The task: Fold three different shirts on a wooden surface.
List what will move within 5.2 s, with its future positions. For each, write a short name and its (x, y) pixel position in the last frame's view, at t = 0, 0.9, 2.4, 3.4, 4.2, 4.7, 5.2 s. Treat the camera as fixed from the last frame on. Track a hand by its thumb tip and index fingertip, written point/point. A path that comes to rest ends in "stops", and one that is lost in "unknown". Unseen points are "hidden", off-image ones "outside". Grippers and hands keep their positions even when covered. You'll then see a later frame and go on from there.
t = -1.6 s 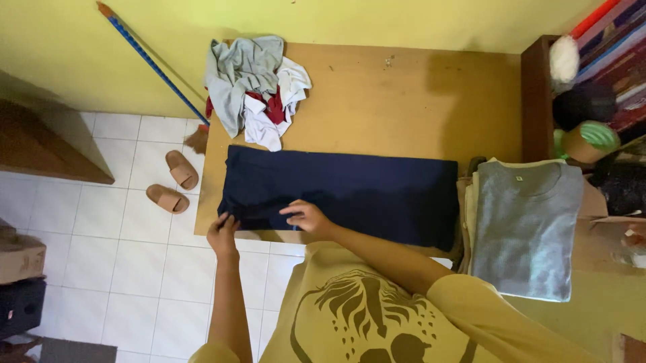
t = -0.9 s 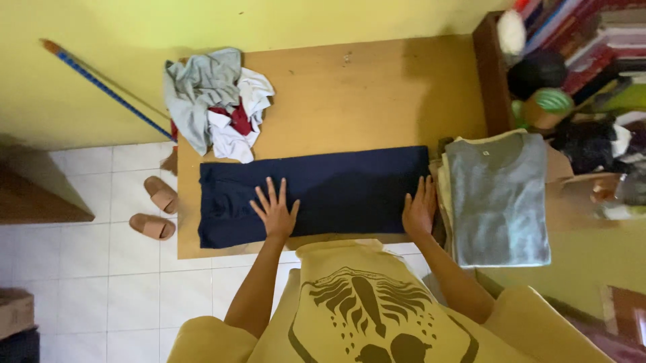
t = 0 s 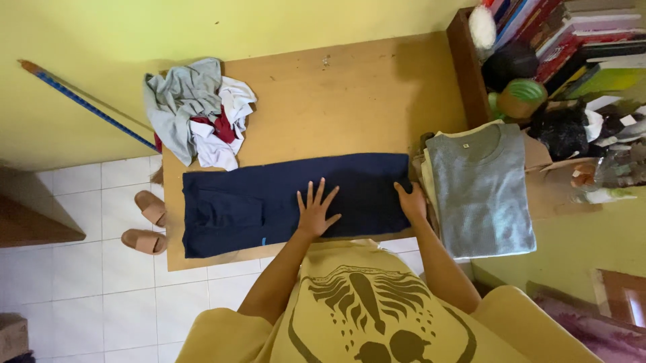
navy T-shirt with blue lettering: (301, 202) (300, 205) (322, 201) (324, 195) (324, 198) (329, 147) (334, 176)
left hand: (341, 216)/(335, 186) (334, 174)/(345, 165) (281, 184)/(271, 182) (319, 211)/(308, 183) (327, 219)/(311, 195) (299, 151)/(310, 139) (308, 210)/(299, 186)
right hand: (395, 184)/(411, 183) (342, 182)/(343, 168) (355, 228)/(345, 196) (328, 240)/(319, 214) (361, 191)/(362, 185) (338, 184)/(315, 172) (352, 239)/(341, 215)

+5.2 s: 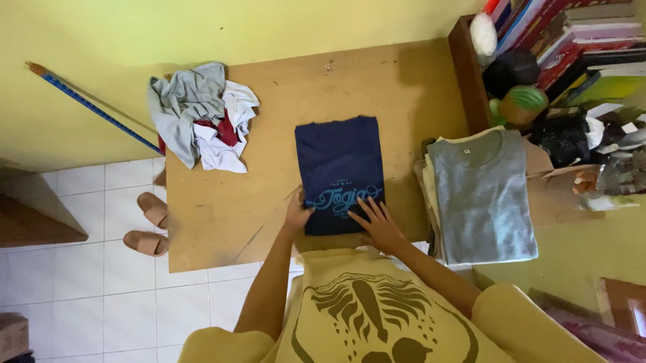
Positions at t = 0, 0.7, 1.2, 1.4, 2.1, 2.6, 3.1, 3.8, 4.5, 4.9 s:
navy T-shirt with blue lettering: (340, 175) (334, 182) (337, 182) (336, 184) (370, 180) (456, 182) (483, 181) (480, 189) stops
left hand: (314, 209)/(304, 185) (335, 205)/(321, 175) (319, 195)/(311, 187) (318, 196)/(314, 186) (340, 190)/(346, 180) (419, 199)/(423, 166) (446, 211)/(437, 187) (442, 179)/(428, 180) (419, 152)/(409, 147) (421, 166)/(408, 142)
right hand: (358, 238)/(348, 214) (347, 197)/(357, 172) (357, 195)/(365, 185) (355, 194)/(359, 178) (400, 183)/(394, 155) (487, 199)/(491, 159) (524, 207)/(531, 181) (545, 231)/(562, 238) (536, 234)/(568, 248) (516, 243)/(568, 253)

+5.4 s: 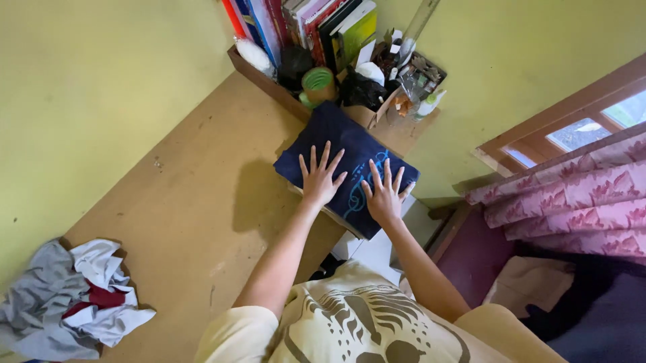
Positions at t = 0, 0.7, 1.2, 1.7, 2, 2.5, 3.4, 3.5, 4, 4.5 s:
navy T-shirt with blue lettering: (346, 166) (333, 162) stops
gray T-shirt with red sleeves: (45, 300) (45, 300) (45, 300) (45, 300) (45, 300) (45, 300) (38, 302) (16, 308) outside (153, 273)
left hand: (346, 174)/(342, 149) (238, 238)/(212, 221) (227, 262)/(201, 246) (207, 290)/(171, 288) (194, 324)/(154, 331) (151, 340)/(108, 348) outside/(18, 350) outside outside (53, 336)/(48, 316)
right hand: (362, 184)/(371, 162) (258, 215)/(250, 191) (244, 237)/(236, 210) (224, 260)/(215, 235) (203, 289)/(181, 268) (136, 307)/(102, 304) (56, 261)/(51, 250) (35, 258)/(28, 249) outside (172, 199)/(158, 196)

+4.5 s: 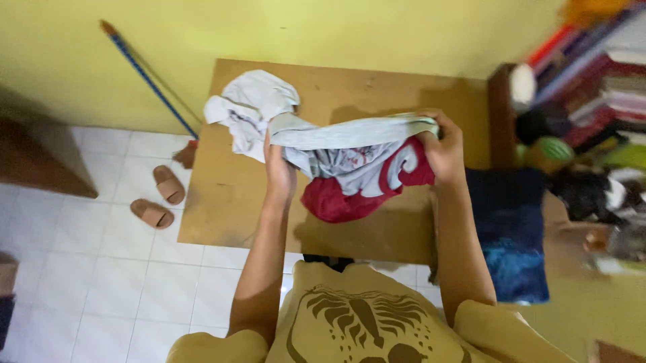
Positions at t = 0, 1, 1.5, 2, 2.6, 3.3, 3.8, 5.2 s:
gray T-shirt with red sleeves: (355, 159) (374, 159) (358, 182) (364, 212) (359, 208) (377, 109) (403, 107) (345, 178)
left hand: (280, 132)/(286, 118) (340, 123)/(331, 115) (336, 200)/(326, 204) (315, 223)/(305, 228) (300, 196)/(298, 186) (244, 58)/(249, 50) (216, 136)/(239, 103) (249, 201)/(240, 204)
right hand: (421, 129)/(418, 118) (439, 109)/(446, 98) (379, 225)/(379, 218) (345, 195)/(331, 162) (394, 157)/(391, 156) (537, 37)/(523, 36) (568, 143)/(574, 136) (414, 246)/(422, 246)

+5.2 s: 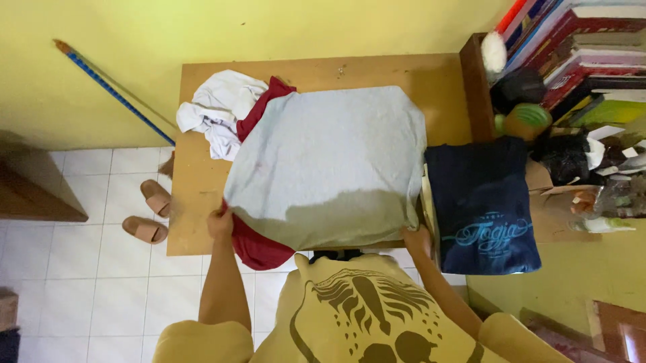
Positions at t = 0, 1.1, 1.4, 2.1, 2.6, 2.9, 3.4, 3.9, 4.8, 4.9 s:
gray T-shirt with red sleeves: (325, 169) (324, 174) (324, 174) (326, 172) (321, 171) (316, 173) (316, 175) (315, 176) (317, 176) (311, 178)
left hand: (231, 206)/(223, 209) (204, 204)/(195, 209) (222, 158)/(216, 152) (224, 123)/(207, 116) (230, 206)/(223, 211) (209, 212)/(205, 221) (209, 232)/(209, 236) (217, 242)/(213, 249) (207, 205)/(200, 206) (194, 207)/(185, 209)
right hand: (402, 228)/(410, 227) (397, 237)/(394, 213) (396, 233)/(399, 215) (398, 230)/(399, 216) (395, 226)/(405, 204) (400, 234)/(412, 215) (409, 260)/(409, 260) (413, 243)/(403, 248) (417, 241)/(411, 247) (418, 242)/(412, 248)

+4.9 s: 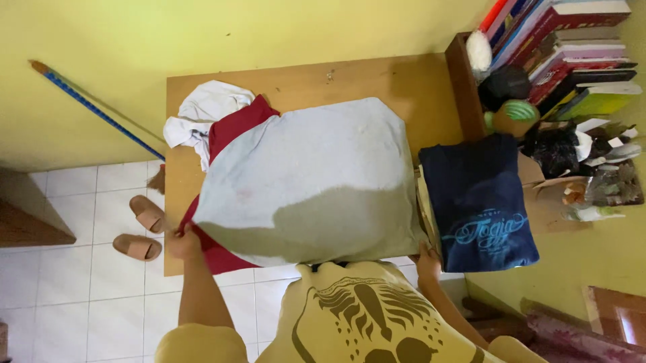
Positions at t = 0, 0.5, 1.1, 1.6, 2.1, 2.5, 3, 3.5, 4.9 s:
gray T-shirt with red sleeves: (311, 185) (311, 185) (316, 182) (317, 188) (314, 176) (314, 169) (305, 167) (315, 164) (317, 177)
left hand: (195, 221)/(186, 224) (194, 258)/(197, 261) (242, 287)/(236, 282) (223, 297)/(224, 299) (188, 221)/(196, 214) (190, 175)/(194, 165) (225, 219)/(210, 213) (211, 225)/(204, 232) (223, 163)/(218, 160)
right hand: (422, 242)/(417, 248) (426, 246)/(423, 246) (425, 249)/(421, 249) (428, 248)/(425, 245) (437, 210)/(430, 206) (417, 174)/(411, 169) (367, 213)/(368, 193) (375, 213)/(384, 189) (258, 213)/(250, 196)

